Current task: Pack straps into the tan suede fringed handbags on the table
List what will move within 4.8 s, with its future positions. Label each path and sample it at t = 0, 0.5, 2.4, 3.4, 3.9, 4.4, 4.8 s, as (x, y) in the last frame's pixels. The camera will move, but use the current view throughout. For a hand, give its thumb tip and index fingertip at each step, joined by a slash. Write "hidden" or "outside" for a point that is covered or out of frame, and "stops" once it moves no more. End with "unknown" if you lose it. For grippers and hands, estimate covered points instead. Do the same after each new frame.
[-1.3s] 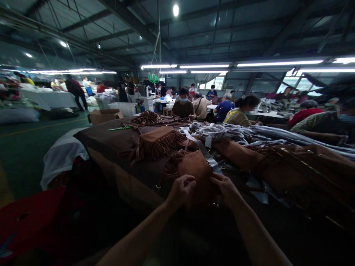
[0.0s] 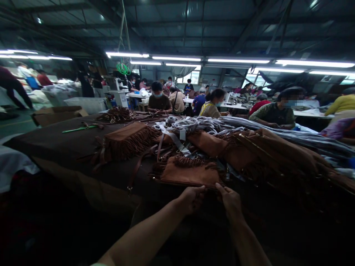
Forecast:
tan suede fringed handbag: (190, 174) (188, 174) (187, 164) (188, 163) (187, 165) (184, 168) (185, 168)
left hand: (201, 186)/(203, 192) (159, 177)/(154, 171) (209, 181)/(213, 176) unknown
right hand: (216, 183)/(216, 189) (212, 188)/(217, 199) (212, 176)/(204, 171) (213, 177)/(205, 171) (212, 177)/(205, 171) (209, 177)/(203, 172) (206, 181)/(200, 178)

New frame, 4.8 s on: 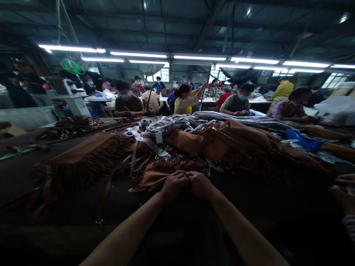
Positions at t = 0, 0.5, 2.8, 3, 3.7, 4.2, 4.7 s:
left hand: (188, 184)/(190, 185) (186, 181)/(187, 183) (186, 186)/(187, 183) (185, 186)/(187, 183) (185, 182)/(187, 180) stops
right hand: (189, 184)/(183, 182) (250, 171)/(248, 168) (181, 172)/(183, 173) (165, 164)/(168, 167) (189, 183)/(188, 184) (187, 184)/(187, 185) (187, 185)/(187, 182)

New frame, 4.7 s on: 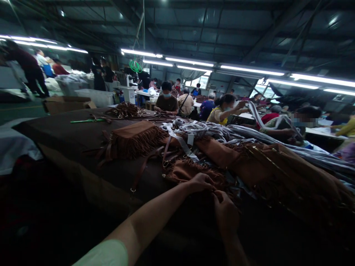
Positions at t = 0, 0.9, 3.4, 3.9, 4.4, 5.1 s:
coiled strap in white wrapping: hidden hidden (165, 125) (168, 125) (171, 124) (185, 167)
left hand: (215, 190)/(215, 186) (207, 177)/(206, 173) (170, 116)/(169, 117) unknown
right hand: (215, 193)/(214, 191) (207, 178)/(207, 178) unknown

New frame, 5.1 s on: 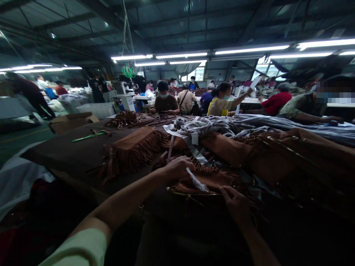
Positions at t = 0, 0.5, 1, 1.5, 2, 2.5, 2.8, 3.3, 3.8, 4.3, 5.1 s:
tan suede fringed handbag: (205, 182) (208, 182) (214, 183) (218, 186) (216, 186) (217, 187) (219, 186) (218, 186) (218, 184) (221, 187) (222, 183)
coiled strap in white wrapping: (191, 174) (176, 165) (184, 168) (183, 173) (181, 172) (183, 173) (185, 173) (183, 172) (184, 173) (190, 175) (190, 174)
left hand: (190, 177)/(194, 172) (195, 179)/(197, 180) (211, 176)/(210, 177) (219, 186)/(216, 186) (208, 181)/(207, 181) (213, 184)/(216, 184) (217, 183)/(219, 185) (215, 186)/(218, 184) (213, 179)/(213, 179) (222, 185)/(225, 183) (222, 179)/(222, 180)
right hand: (221, 189)/(220, 188) (222, 189)/(220, 189) (224, 189)/(221, 189) (224, 187)/(220, 182) (226, 185)/(225, 179) (226, 186)/(228, 177) (224, 184)/(221, 186) (224, 185)/(222, 187) (228, 184)/(226, 185) (225, 187)/(224, 195) (223, 187)/(222, 187)

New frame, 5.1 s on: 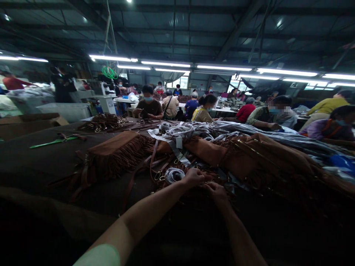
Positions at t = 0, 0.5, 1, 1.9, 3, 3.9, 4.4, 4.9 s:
tan suede fringed handbag: (203, 182) (206, 182) (203, 183) (201, 184) (194, 186) (189, 183) (187, 184) (184, 184)
coiled strap in white wrapping: (175, 176) (175, 177) (175, 178) (175, 177) (171, 232) hidden hidden hidden
left hand: (203, 178)/(203, 180) (209, 177)/(208, 179) (210, 184)/(206, 178) (209, 189)/(205, 182) (183, 181)/(183, 186) (188, 187)/(192, 187) (179, 197)/(182, 188) (163, 201)/(168, 188)
right hand: (204, 185)/(203, 186) (216, 176)/(218, 174) (208, 183)/(208, 181) (208, 186)/(205, 185) (186, 233)/(175, 223) (190, 198)/(184, 195) (186, 196)/(182, 192) (186, 194)/(179, 191)

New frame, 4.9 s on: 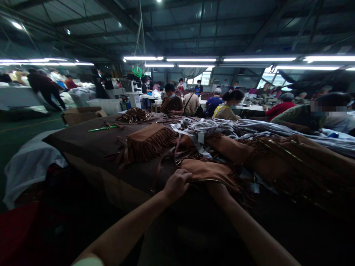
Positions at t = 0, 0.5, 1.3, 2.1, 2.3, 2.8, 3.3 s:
left hand: (189, 184)/(194, 174) (179, 184)/(184, 175) (183, 179)/(184, 173) (182, 182)/(184, 178) (182, 182)/(184, 178) (182, 184)/(184, 180) (184, 183)/(185, 182)
right hand: (209, 183)/(202, 179) (217, 191)/(210, 184) (189, 182)/(189, 184) (221, 195)/(223, 194) (222, 197)/(222, 195) (224, 198)/(221, 197) (232, 198)/(227, 195)

